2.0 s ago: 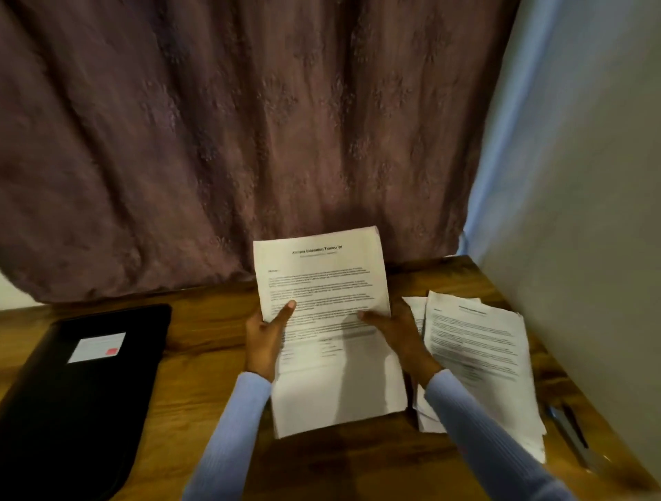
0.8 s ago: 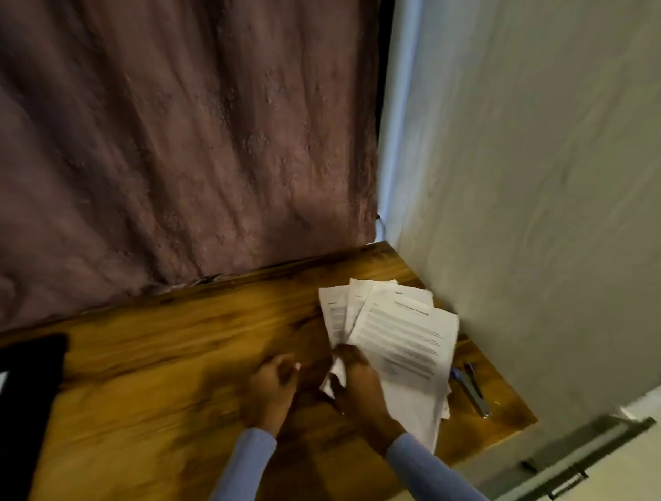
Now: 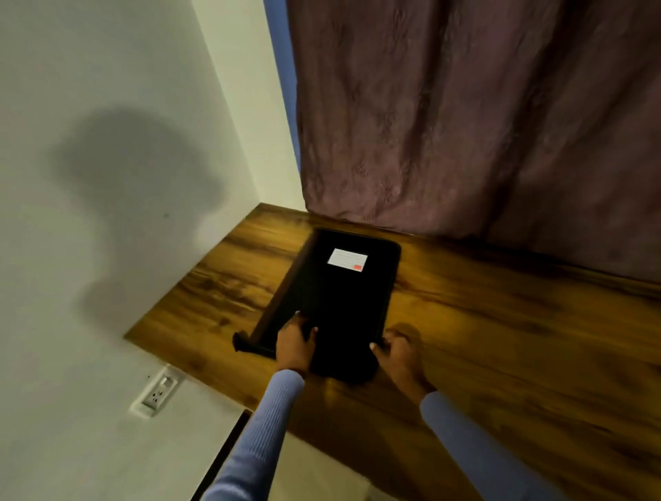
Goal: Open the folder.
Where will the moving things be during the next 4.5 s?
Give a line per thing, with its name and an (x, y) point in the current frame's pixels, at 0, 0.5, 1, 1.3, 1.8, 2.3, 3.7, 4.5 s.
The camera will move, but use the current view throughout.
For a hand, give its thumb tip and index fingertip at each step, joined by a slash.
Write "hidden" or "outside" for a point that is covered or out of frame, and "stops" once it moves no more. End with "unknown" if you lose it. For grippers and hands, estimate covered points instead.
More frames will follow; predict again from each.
black zippered folder: (333, 305) (332, 299) (420, 347) (435, 359) (440, 367) (436, 342) (433, 303) (431, 342)
left hand: (314, 330)/(310, 320) (310, 326)/(292, 305) (378, 371)/(366, 346) (321, 386)/(330, 375) (337, 421)/(338, 399) (405, 309)/(402, 298) (400, 263)/(395, 253) (502, 360)/(483, 316)
right hand: (373, 341)/(383, 336) (379, 347)/(387, 338) (478, 411)/(484, 401) (495, 413)/(498, 403) (501, 415)/(503, 403) (468, 322)/(468, 315) (413, 250)/(408, 251) (512, 287)/(497, 289)

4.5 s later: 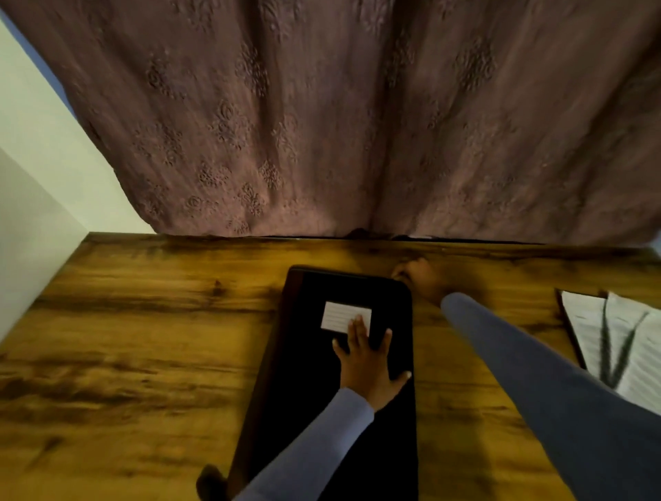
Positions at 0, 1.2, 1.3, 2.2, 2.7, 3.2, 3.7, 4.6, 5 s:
black zippered folder: (336, 387) (331, 366) (331, 366) (380, 360) (407, 355) (413, 368) (413, 368) (408, 367) (412, 379)
left hand: (410, 372)/(384, 324) (435, 390)/(425, 339) (435, 390)/(425, 340) (459, 412)/(477, 391) (500, 478)/(515, 411) (416, 418)/(417, 387) (345, 452)/(347, 425) (457, 490)/(423, 419) (395, 489)/(382, 446)
right hand: (405, 279)/(392, 285) (473, 338)/(465, 331) (472, 341)/(463, 330) (497, 461)/(487, 444) (535, 483)/(524, 470) outside/(486, 495) outside (521, 443)/(522, 445) (520, 408)/(509, 402)

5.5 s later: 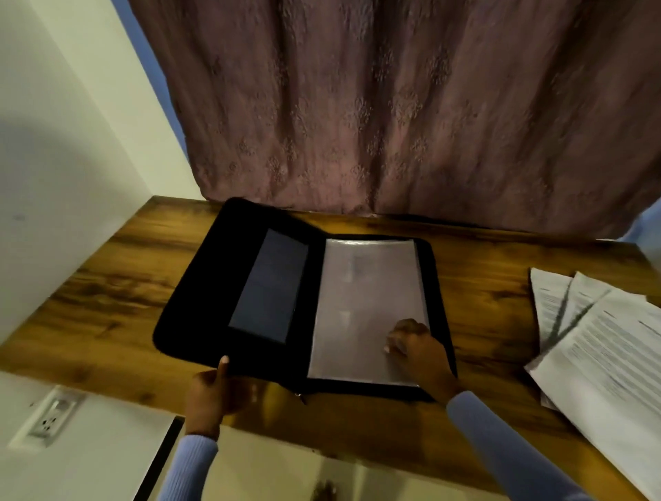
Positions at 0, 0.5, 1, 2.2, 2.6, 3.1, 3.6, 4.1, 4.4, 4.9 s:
black zippered folder: (305, 308) (308, 307) (310, 308) (308, 305) (297, 302) (311, 298) (310, 305) (340, 310) (340, 311) (341, 293)
left hand: (232, 360)/(242, 373) (378, 370)/(376, 357) (370, 358)/(368, 338) (311, 337)/(285, 317) (299, 313)/(268, 304) (297, 304)/(278, 273) (300, 354)/(270, 347) (274, 317)/(262, 286) (290, 331)/(293, 319) (283, 354)/(287, 357)
right hand: (387, 345)/(390, 342) (399, 344)/(402, 346) (404, 343)/(424, 331) (432, 385)/(415, 366) (424, 331)/(415, 313) (390, 397)/(372, 393) (386, 289)/(370, 276) (383, 340)/(395, 352) (382, 351)/(390, 347) (352, 353)/(353, 337)

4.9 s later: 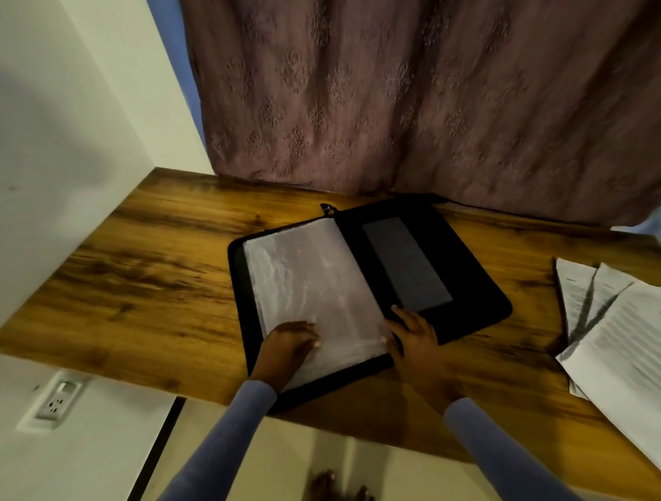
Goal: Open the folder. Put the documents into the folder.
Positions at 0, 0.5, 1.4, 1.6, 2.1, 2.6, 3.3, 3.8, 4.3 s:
stapled printed document: (625, 362) (625, 362) (625, 362) (646, 381) (654, 362) (490, 303) (377, 334) (417, 385) (413, 424)
left hand: (316, 342)/(317, 344) (331, 320)/(331, 318) (614, 340)/(605, 330) (630, 333)/(622, 314) (642, 313)/(632, 304) (457, 274)/(456, 263) (341, 295)/(366, 312) (316, 373)/(309, 361) (298, 355)/(313, 356)
right hand: (385, 341)/(384, 325) (349, 342)/(351, 342) (653, 392)/(646, 383) outside/(653, 369) (652, 385)/(656, 373) (535, 313)/(536, 302) (367, 321)/(374, 314) (411, 373)/(411, 350) (421, 443)/(424, 428)

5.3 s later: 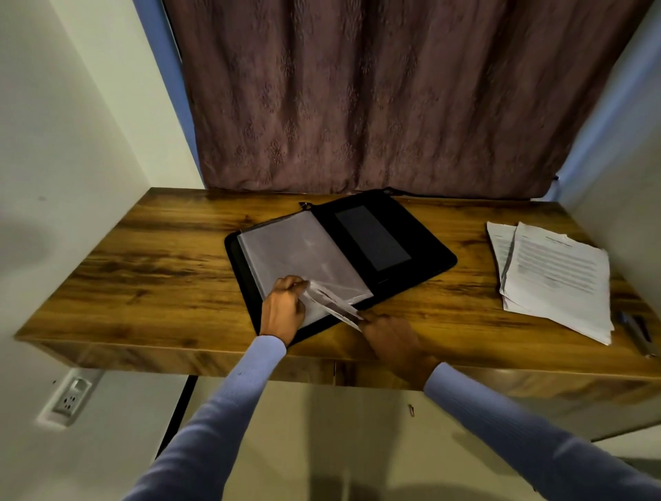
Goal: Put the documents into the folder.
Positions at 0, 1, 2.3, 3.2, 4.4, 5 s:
stapled printed document: (356, 320) (351, 352) (341, 339) (338, 321) (305, 268) (294, 253)
left hand: (296, 303)/(306, 281) (296, 317)/(296, 304) (277, 312)/(279, 307) (272, 317)/(280, 314) (273, 303)/(271, 297) (278, 297)/(275, 296)
right hand: (368, 332)/(359, 319) (374, 319)/(367, 295) (379, 329)/(383, 323) (371, 372)/(377, 353) (327, 306)/(324, 306) (312, 286)/(311, 289)

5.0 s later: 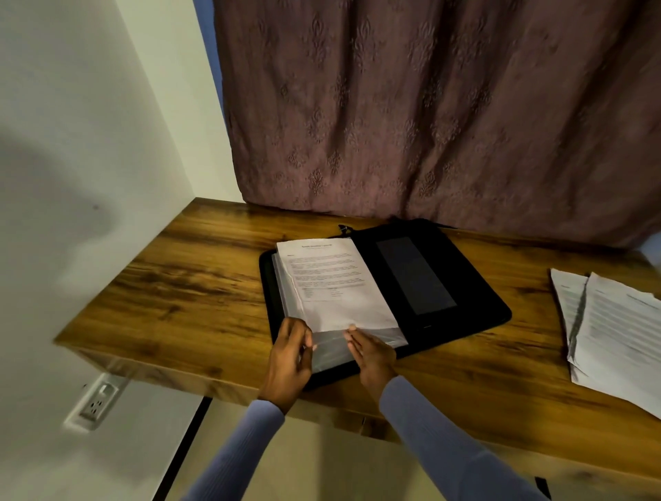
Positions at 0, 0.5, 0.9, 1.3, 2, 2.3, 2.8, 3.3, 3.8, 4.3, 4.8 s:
stapled printed document: (330, 284) (332, 283) (336, 262) (415, 266) (418, 271) stops
stapled printed document: (623, 339) (623, 339) (623, 339) (623, 339) (623, 339) (651, 347) (641, 337) (604, 292) (550, 282) (458, 325) (424, 362)
left hand: (311, 341)/(309, 341) (307, 341)/(307, 342) (326, 310)/(334, 308) (393, 308)/(399, 306) (559, 311)/(558, 309) (606, 329)/(603, 318) (603, 307)/(603, 299) (561, 276)/(565, 265) (557, 312)/(548, 279) (360, 341)/(350, 344) (331, 360)/(326, 351)
right hand: (348, 329)/(347, 331) (321, 365)/(332, 339) (356, 303)/(352, 304) (499, 288)/(496, 292) (602, 326)/(600, 328) (620, 348)/(615, 343) (633, 346)/(638, 335) (649, 295)/(647, 286) (547, 267)/(545, 272) (458, 303)/(455, 289) (420, 341)/(417, 321)

